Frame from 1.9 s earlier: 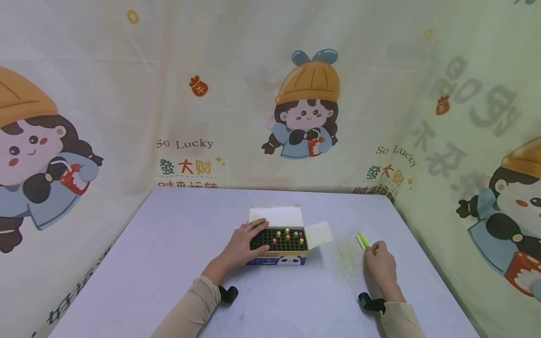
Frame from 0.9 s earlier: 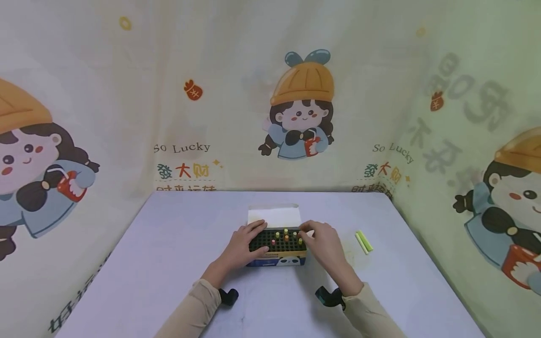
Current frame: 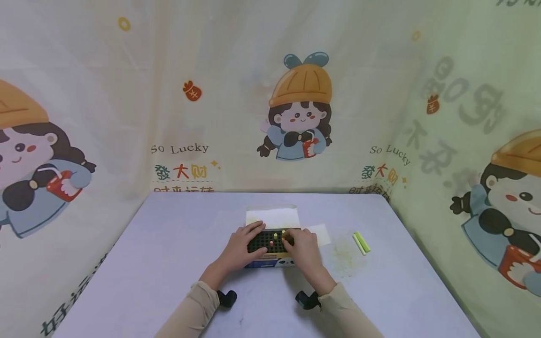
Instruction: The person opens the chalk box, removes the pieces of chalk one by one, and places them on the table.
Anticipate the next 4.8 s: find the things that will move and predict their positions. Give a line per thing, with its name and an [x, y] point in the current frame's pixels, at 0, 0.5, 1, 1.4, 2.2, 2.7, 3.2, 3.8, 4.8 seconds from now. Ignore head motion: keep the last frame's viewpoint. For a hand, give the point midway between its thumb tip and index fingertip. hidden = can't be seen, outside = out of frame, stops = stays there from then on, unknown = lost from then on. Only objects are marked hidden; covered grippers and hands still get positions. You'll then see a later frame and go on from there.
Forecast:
orange chalk stick: [284, 239] [284, 239] [285, 237] [286, 235] [285, 234] [284, 233] [289, 230] [300, 226] [329, 227]
right hand: [281, 244] [282, 242] [283, 241] [285, 239] [282, 240] [284, 239] [286, 238] [296, 237] [327, 239]

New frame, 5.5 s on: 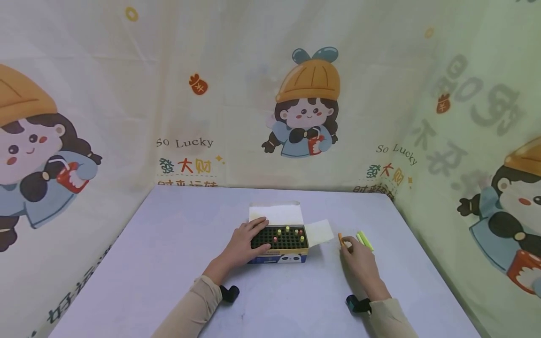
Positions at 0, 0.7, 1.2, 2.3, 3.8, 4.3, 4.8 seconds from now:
orange chalk stick: [342, 242] [360, 244] [360, 242] hidden [360, 242] stops
right hand: [344, 247] [359, 245] [363, 246] [331, 213] [295, 236] [295, 232] [298, 226]

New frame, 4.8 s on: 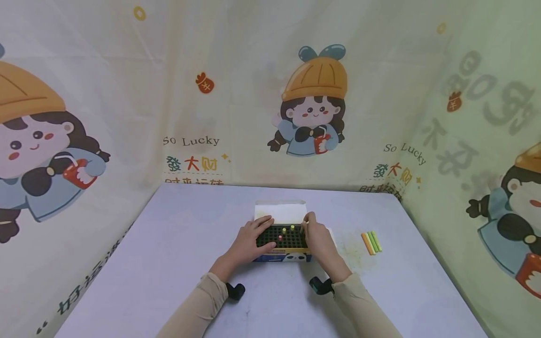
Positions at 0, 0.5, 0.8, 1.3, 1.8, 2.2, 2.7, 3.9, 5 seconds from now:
pale green chalk stick: [303, 226] [302, 227] [302, 225] [305, 220] [316, 213] [329, 215] [344, 223] [357, 238] hidden
right hand: [303, 226] [300, 234] [300, 232] [303, 221] [315, 215] [327, 215] [345, 222] [357, 247] [341, 228]

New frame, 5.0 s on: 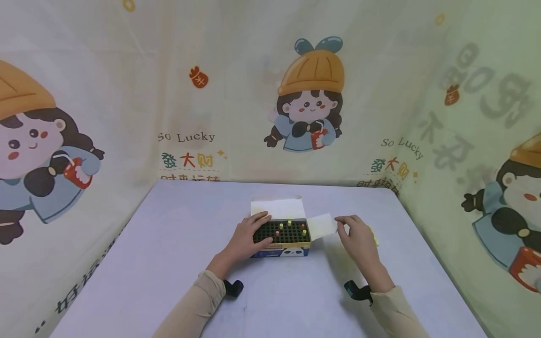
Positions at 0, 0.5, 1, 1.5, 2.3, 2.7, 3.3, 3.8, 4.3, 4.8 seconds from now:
yellow chalk stick: [304, 232] [304, 233] [304, 234] [305, 231] [305, 228] [305, 228] [307, 222] [308, 217] [330, 210] [348, 226]
right hand: [338, 224] [301, 231] [302, 238] [304, 234] [304, 226] [305, 232] [306, 225] [306, 215] [329, 209] [350, 227]

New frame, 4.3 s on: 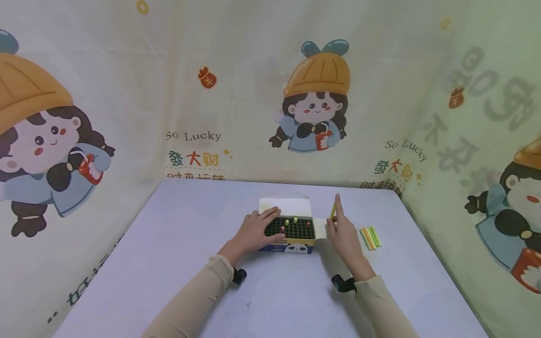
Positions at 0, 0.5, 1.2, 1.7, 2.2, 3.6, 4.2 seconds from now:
yellow chalk stick: [334, 209] [352, 226] [362, 239] [364, 239] [364, 239] [365, 244] [365, 244]
right hand: [333, 209] [353, 227] [363, 241] [374, 242] [374, 243] [319, 217] [288, 226]

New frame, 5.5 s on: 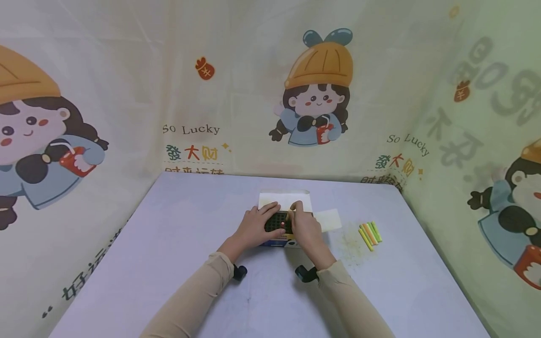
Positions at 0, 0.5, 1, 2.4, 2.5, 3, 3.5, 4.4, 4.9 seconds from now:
yellow chalk stick: [290, 215] [287, 214] [291, 213] [297, 203] [297, 203] [300, 204] [306, 203] [318, 205] [324, 208]
right hand: [290, 213] [287, 222] [288, 219] [295, 205] [296, 206] [299, 209] [307, 209] [317, 209] [323, 211]

